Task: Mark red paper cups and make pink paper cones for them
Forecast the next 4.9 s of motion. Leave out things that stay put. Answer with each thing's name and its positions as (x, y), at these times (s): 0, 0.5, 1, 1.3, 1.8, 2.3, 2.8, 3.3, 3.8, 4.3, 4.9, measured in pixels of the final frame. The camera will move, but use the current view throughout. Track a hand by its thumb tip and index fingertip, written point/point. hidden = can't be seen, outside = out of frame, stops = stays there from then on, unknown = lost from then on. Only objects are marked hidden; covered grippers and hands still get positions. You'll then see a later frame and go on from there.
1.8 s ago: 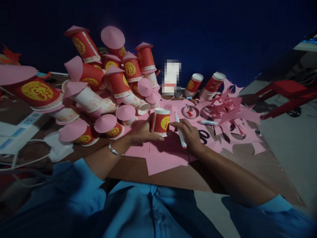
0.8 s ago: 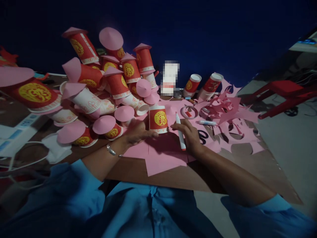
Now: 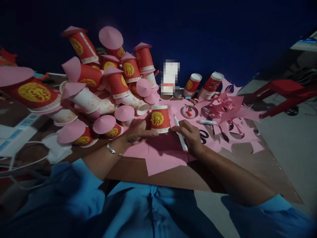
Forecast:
red paper cup with gold emblem: (160, 119) (159, 119) (159, 120) (160, 120) (159, 119) (157, 116) (162, 123) (161, 126) (160, 129) stops
white marker with red end: (181, 134) (181, 134) (179, 136) (180, 135) (180, 135) (185, 125) (188, 118) (213, 106) (203, 124) (200, 126) (187, 147)
blue and white glue tube: (207, 122) (207, 122) (207, 122) (207, 122) (207, 122) (207, 122) (207, 122) (207, 122) (200, 123) (190, 125) (168, 144)
left hand: (161, 135)/(164, 111) (162, 136)/(164, 113) (162, 138)/(164, 118) (162, 137)/(165, 115) (161, 136)/(165, 114) (161, 132)/(160, 112) (164, 135)/(160, 112) (163, 138)/(161, 110) (164, 136)/(160, 112) (162, 135)/(160, 126) (167, 139)/(166, 129)
right hand: (172, 131)/(169, 130) (173, 131)/(168, 130) (173, 132)/(167, 131) (173, 132)/(168, 131) (172, 133)/(168, 130) (179, 123)/(177, 119) (186, 117)/(182, 113) (210, 108)/(207, 99) (206, 122)/(199, 114) (187, 123)/(194, 116) (167, 144)/(180, 133)

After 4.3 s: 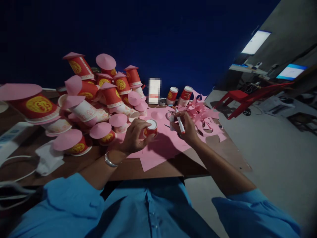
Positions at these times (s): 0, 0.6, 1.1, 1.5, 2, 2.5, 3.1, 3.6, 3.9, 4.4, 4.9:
white marker with red end: (180, 124) (172, 137) (178, 136) (179, 138) (172, 129) (173, 116) (165, 140) (178, 136) (168, 143) (176, 141) (174, 140)
blue and white glue tube: (172, 122) (158, 132) (158, 134) (164, 133) (169, 122) stops
small red marker cap: (172, 117) (172, 117) (172, 117) (172, 117) hidden hidden (157, 134) (154, 128) (155, 130) (152, 126) (155, 131)
left hand: (153, 133)/(151, 125) (157, 136)/(156, 129) (157, 137)/(157, 135) (160, 141)/(158, 135) (154, 132)/(155, 133) (154, 132)/(154, 132) (159, 135)/(156, 134) (154, 128)/(150, 126) (157, 132)/(153, 130) (150, 125)/(148, 124) (154, 131)/(153, 130)
right hand: (171, 122)/(175, 117) (157, 137)/(166, 128) (167, 134)/(171, 129) (171, 135)/(172, 132) (171, 127)/(169, 124) (174, 116)/(172, 113) (161, 137)/(156, 137) (170, 132)/(164, 126) (159, 145)/(156, 132) (165, 138)/(162, 134) (162, 137)/(157, 134)

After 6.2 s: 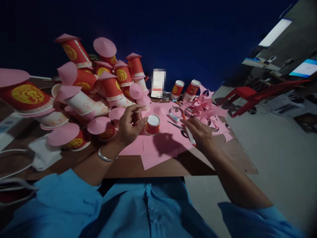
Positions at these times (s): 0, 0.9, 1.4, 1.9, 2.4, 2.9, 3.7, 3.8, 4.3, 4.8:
white marker with red end: (189, 133) hidden hidden (186, 126) stops
blue and white glue tube: (174, 118) (175, 114) (158, 116) (154, 121) (153, 122) (152, 125) (152, 129) (152, 130) stops
left hand: (148, 120)/(146, 108) (149, 122)/(150, 117) (157, 130)/(151, 117) (154, 126)/(151, 122) (154, 125)/(151, 122) (154, 128)/(151, 125) (155, 131)/(151, 128) (156, 131)/(152, 128) (156, 131)/(152, 128) (158, 136)/(153, 127)
right hand: (185, 126)/(178, 121) (174, 115)/(175, 112) (161, 117)/(164, 111) (166, 119)/(163, 128) (166, 124)/(164, 131) (164, 126)/(161, 130) (165, 129)/(162, 134) (165, 128)/(163, 137) (162, 132)/(159, 134) (166, 129)/(163, 135)

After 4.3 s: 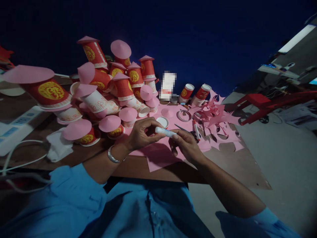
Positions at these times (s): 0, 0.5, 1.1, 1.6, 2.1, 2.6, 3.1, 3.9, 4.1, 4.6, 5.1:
red paper cup with gold emblem: (161, 125) (161, 125) (161, 126) (161, 126) (161, 125) (161, 128) stops
blue and white glue tube: (166, 133) (167, 134) (185, 111) (189, 114) (189, 116) (186, 122) (183, 125) (182, 123) (182, 124) (182, 123) (180, 126)
left hand: (166, 134)/(162, 130) (168, 139)/(163, 129) (165, 134)/(159, 113) (166, 134)/(163, 120) (165, 130)/(164, 121) (163, 136)/(164, 121) (156, 136)/(167, 123) (158, 137)/(165, 124) (157, 139)/(166, 124) (159, 138)/(167, 124) (156, 134)/(164, 122)
right hand: (172, 135)/(168, 137) (176, 132)/(172, 138) (187, 112)/(188, 113) (191, 113)/(188, 113) (190, 114)/(187, 113) (186, 119)/(184, 121) (180, 122)/(182, 124) (179, 121)/(182, 123) (179, 122)/(182, 124) (178, 121)/(181, 123) (177, 123)/(180, 126)

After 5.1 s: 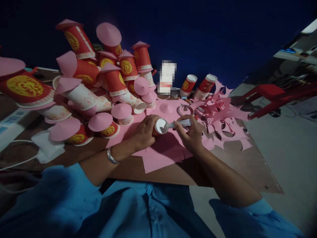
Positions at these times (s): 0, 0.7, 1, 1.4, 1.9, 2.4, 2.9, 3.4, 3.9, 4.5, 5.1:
red paper cup with gold emblem: (159, 128) (160, 127) (162, 129) (163, 130) (163, 132) stops
left hand: (153, 132)/(161, 119) (154, 134)/(161, 119) (155, 139)/(163, 121) (157, 139)/(166, 122) (156, 140)/(167, 123) (159, 139)/(167, 124) (161, 137)/(167, 125) (161, 137)/(166, 123) (158, 141)/(167, 125) (160, 141)/(168, 125) (162, 139)/(169, 125)

